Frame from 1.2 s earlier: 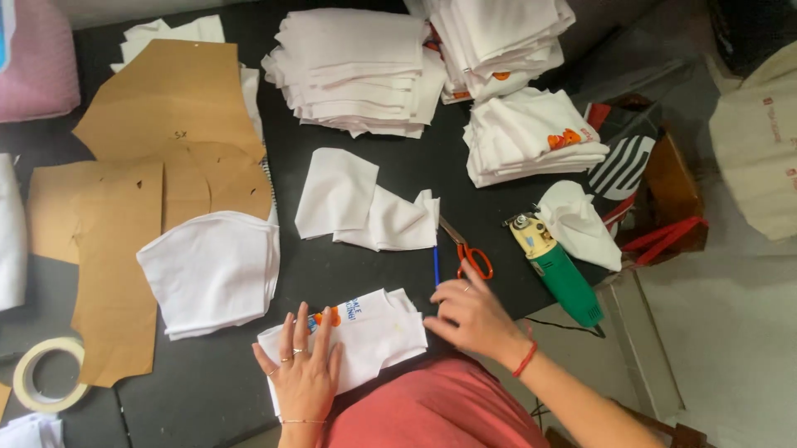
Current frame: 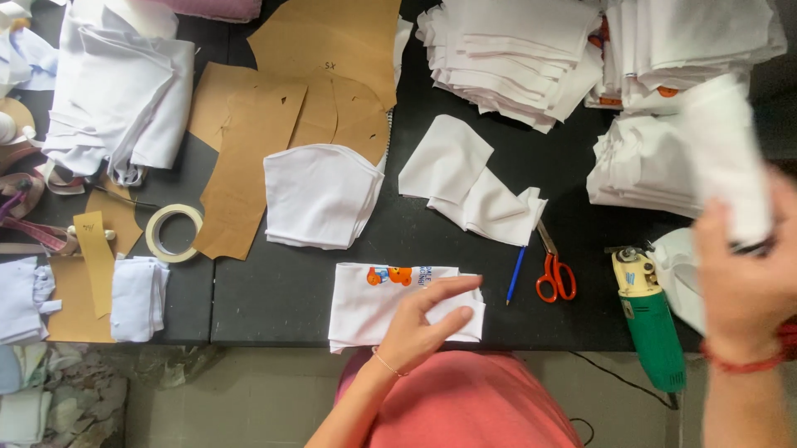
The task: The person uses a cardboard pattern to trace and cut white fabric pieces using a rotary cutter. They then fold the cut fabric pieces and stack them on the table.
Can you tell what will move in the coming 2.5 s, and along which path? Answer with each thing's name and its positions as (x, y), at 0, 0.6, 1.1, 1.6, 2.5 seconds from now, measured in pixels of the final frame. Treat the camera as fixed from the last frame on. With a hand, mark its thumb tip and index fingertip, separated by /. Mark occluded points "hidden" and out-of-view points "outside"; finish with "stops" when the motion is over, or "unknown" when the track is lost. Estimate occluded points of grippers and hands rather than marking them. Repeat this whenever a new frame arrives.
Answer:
folded white fabric with orange bear and red lettering: hidden (423, 299) (402, 291) (409, 294) (754, 186)
left hand: (465, 311)/(471, 276) (381, 320)/(391, 287) (427, 331)/(426, 295) (363, 304)/(333, 289) (667, 221)/(668, 173)

